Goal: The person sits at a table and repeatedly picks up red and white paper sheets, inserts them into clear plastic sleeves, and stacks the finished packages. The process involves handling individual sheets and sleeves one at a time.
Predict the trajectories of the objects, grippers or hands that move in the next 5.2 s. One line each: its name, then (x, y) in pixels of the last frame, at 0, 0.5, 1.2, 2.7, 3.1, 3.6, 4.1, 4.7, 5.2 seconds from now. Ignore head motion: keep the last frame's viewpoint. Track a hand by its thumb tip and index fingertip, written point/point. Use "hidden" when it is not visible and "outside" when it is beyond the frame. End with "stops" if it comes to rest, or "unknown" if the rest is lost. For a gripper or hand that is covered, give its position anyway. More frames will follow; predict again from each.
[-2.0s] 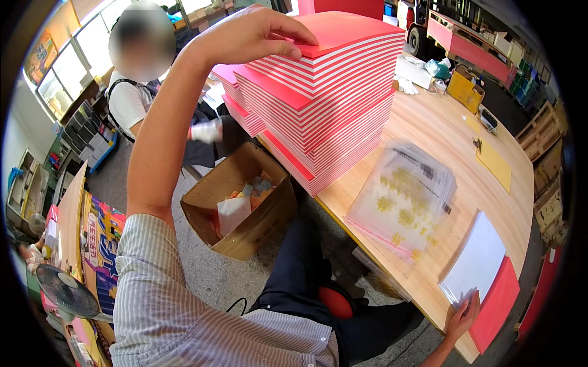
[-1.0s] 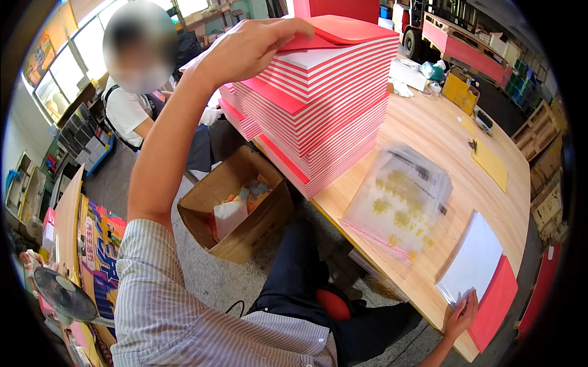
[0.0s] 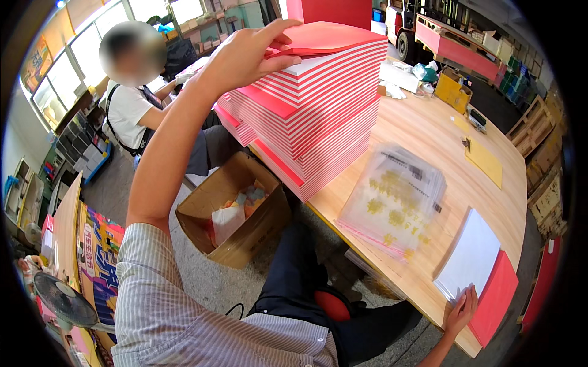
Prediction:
bunch of red paper sheets: (326, 38) (327, 35) (328, 33) (408, 208) (413, 216) (407, 229) (400, 245) (416, 228) (406, 238)
left hand: (290, 56)/(298, 26) (290, 53)/(295, 42) (290, 52)/(286, 41) (390, 185)/(388, 177) (385, 186)/(384, 182) (376, 197)/(377, 192) (368, 219)/(374, 206) (383, 210)/(386, 197) (378, 218)/(382, 205)
right hand: (466, 297)/(469, 290) (465, 296)/(468, 291) (465, 297)/(467, 291) (485, 297)/(455, 246) (419, 288)/(449, 252) (442, 262)/(443, 257) (429, 270)/(430, 260) (438, 260)/(448, 246) (426, 268)/(430, 258)

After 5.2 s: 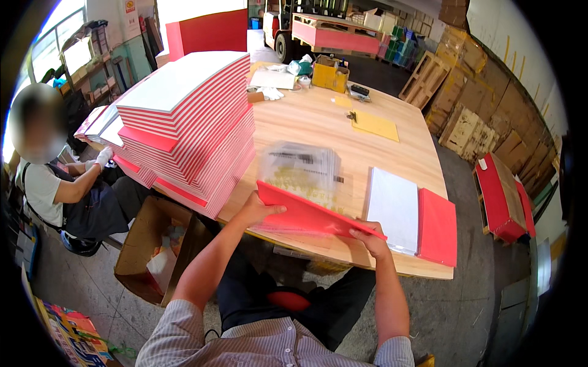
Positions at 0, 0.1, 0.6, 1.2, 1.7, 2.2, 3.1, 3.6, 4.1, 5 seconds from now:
bunch of red paper sheets: (317, 215) (320, 208) (317, 208) (319, 205) (321, 206) (319, 209) (323, 202) (321, 211) (332, 200) (348, 301)
left hand: (284, 208)/(284, 196) (285, 205)/(284, 193) (283, 205)/(284, 192) (287, 204)/(285, 189) (287, 204)/(286, 187) (286, 208)/(286, 190) (291, 201)/(290, 184) (290, 203)/(291, 187) (295, 188)/(293, 175) (294, 245)/(295, 234)
right hand: (349, 231)/(349, 222) (352, 226)/(354, 216) (349, 229)/(353, 217) (351, 223)/(354, 210) (352, 222)/(356, 209) (351, 226)/(353, 213) (354, 222)/(358, 208) (353, 228)/(356, 216) (365, 228)/(370, 216) (377, 329)/(379, 320)

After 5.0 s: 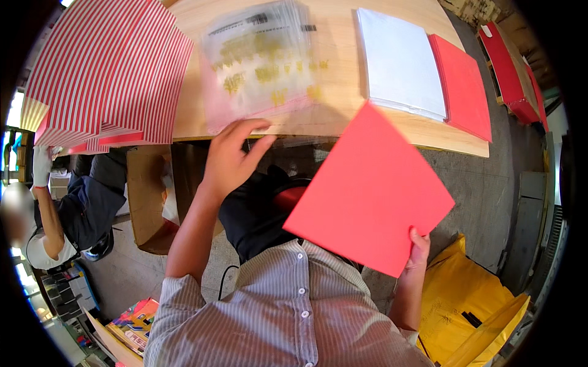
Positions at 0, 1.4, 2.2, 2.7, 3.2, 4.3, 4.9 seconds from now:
bunch of red paper sheets: (369, 191) (343, 212) (341, 212) (342, 211) (340, 208) (361, 191) (364, 189)
clear printed plastic sleeve: (266, 69) (266, 69) (269, 72) (268, 73) (271, 77) (274, 86) (270, 83)
left hand: (269, 138)/(266, 122) (288, 132)/(286, 123) (286, 134)/(292, 124) (278, 132)/(290, 126) (295, 125)/(292, 124) (297, 145)/(304, 138) (289, 147)/(295, 140)
right hand: (410, 229)/(411, 213) (388, 241)/(391, 222) (386, 239)/(389, 221) (386, 240)/(389, 222) (384, 237)/(387, 221) (391, 229)/(397, 215) (393, 227)/(400, 213)

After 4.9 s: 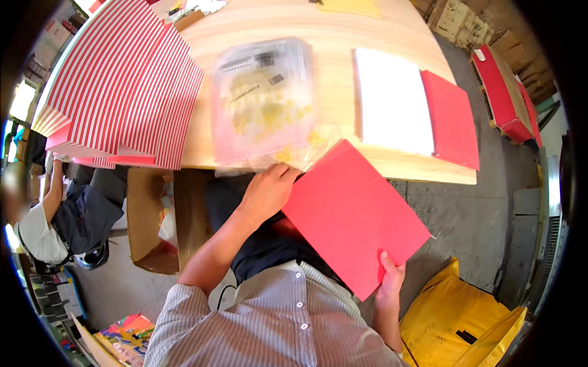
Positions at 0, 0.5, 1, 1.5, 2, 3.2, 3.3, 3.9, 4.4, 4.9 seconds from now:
bunch of red paper sheets: (356, 218) (356, 220) (355, 216) (350, 211) (343, 211) (349, 208) stops
clear printed plastic sleeve: (274, 121) (274, 118) (275, 115) (270, 112) (263, 112) (265, 122) stops
left hand: (288, 180)/(294, 174) (288, 183)/(296, 174) (286, 179)/(292, 172) (276, 173)/(281, 167) (264, 179)/(264, 174) (274, 194)/(279, 187) (274, 193)/(281, 188) (276, 196)/(280, 192) stops
right hand: (383, 252)/(389, 240) (381, 253)/(383, 244) (381, 247)/(381, 239) (377, 244)/(376, 236) (372, 243)/(371, 235) (380, 242)/(383, 229) (381, 242)/(384, 229) stops

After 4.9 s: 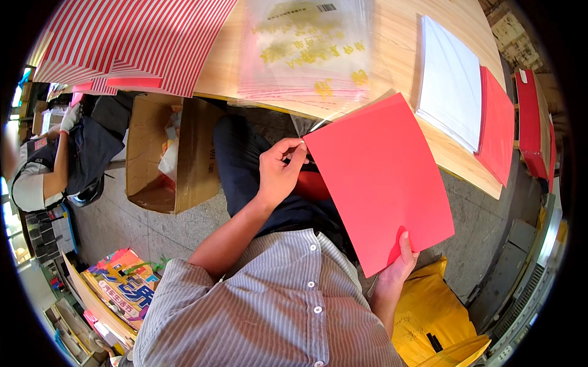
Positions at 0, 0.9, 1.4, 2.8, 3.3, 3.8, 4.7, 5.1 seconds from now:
bunch of red paper sheets: (382, 182) (382, 180) (382, 179) (378, 181) (380, 181) (377, 179) (363, 178) (357, 181)
clear printed plastic sleeve: (316, 58) (316, 58) (320, 55) (319, 56) (318, 56) (320, 56) (301, 67) (292, 71)
left hand: (304, 148)/(307, 143) (306, 149)/(308, 144) (334, 135)/(327, 116) (299, 141)/(304, 127) (311, 145)/(319, 144) (321, 138)/(327, 133) (353, 149)/(353, 135) (354, 156)/(355, 146)
right hand: (406, 232)/(413, 218) (404, 231)/(412, 217) (402, 228)/(408, 215) (401, 230)/(404, 217) (404, 229)/(406, 215) (402, 228)/(403, 214) (391, 230)/(394, 216) (390, 233)/(393, 217)

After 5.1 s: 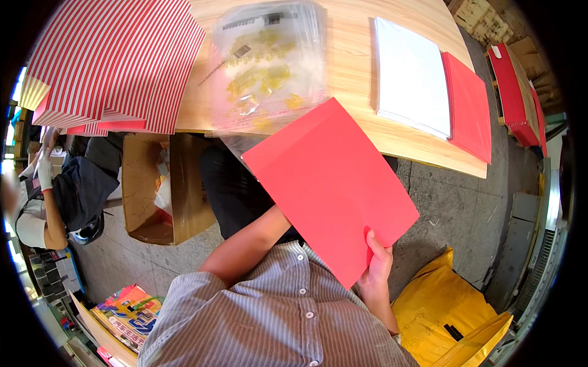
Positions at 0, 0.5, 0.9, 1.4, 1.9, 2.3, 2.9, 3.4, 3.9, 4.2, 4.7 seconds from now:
bunch of red paper sheets: (333, 189) (331, 189) (332, 184) (329, 168) (325, 163) (324, 158) (320, 130) (312, 130) (316, 115) (316, 114) (310, 109)
clear printed plastic sleeve: (259, 97) (266, 100) (274, 96) (281, 106) (280, 105) (281, 104) (288, 86) (287, 90) (307, 94) (313, 105) (309, 106)
left hand: (329, 167)/(329, 157) (333, 179)/(337, 172) (330, 180)/(335, 176) (328, 191)/(334, 188) (317, 186)/(325, 183) (320, 195)/(328, 184) (310, 160)/(311, 146) (297, 165)/(296, 158) (300, 167)/(308, 167) (298, 163)/(307, 163) (298, 162)/(306, 160)
right hand: (372, 231)/(374, 216) (371, 233)/(374, 219) (369, 229)/(371, 215) (362, 211)/(364, 197) (355, 206)/(356, 193) (354, 200)/(353, 187) (350, 166)/(345, 156) (344, 183)/(336, 178) (346, 163)/(338, 158) (346, 160)/(336, 154) (340, 156)/(333, 150)

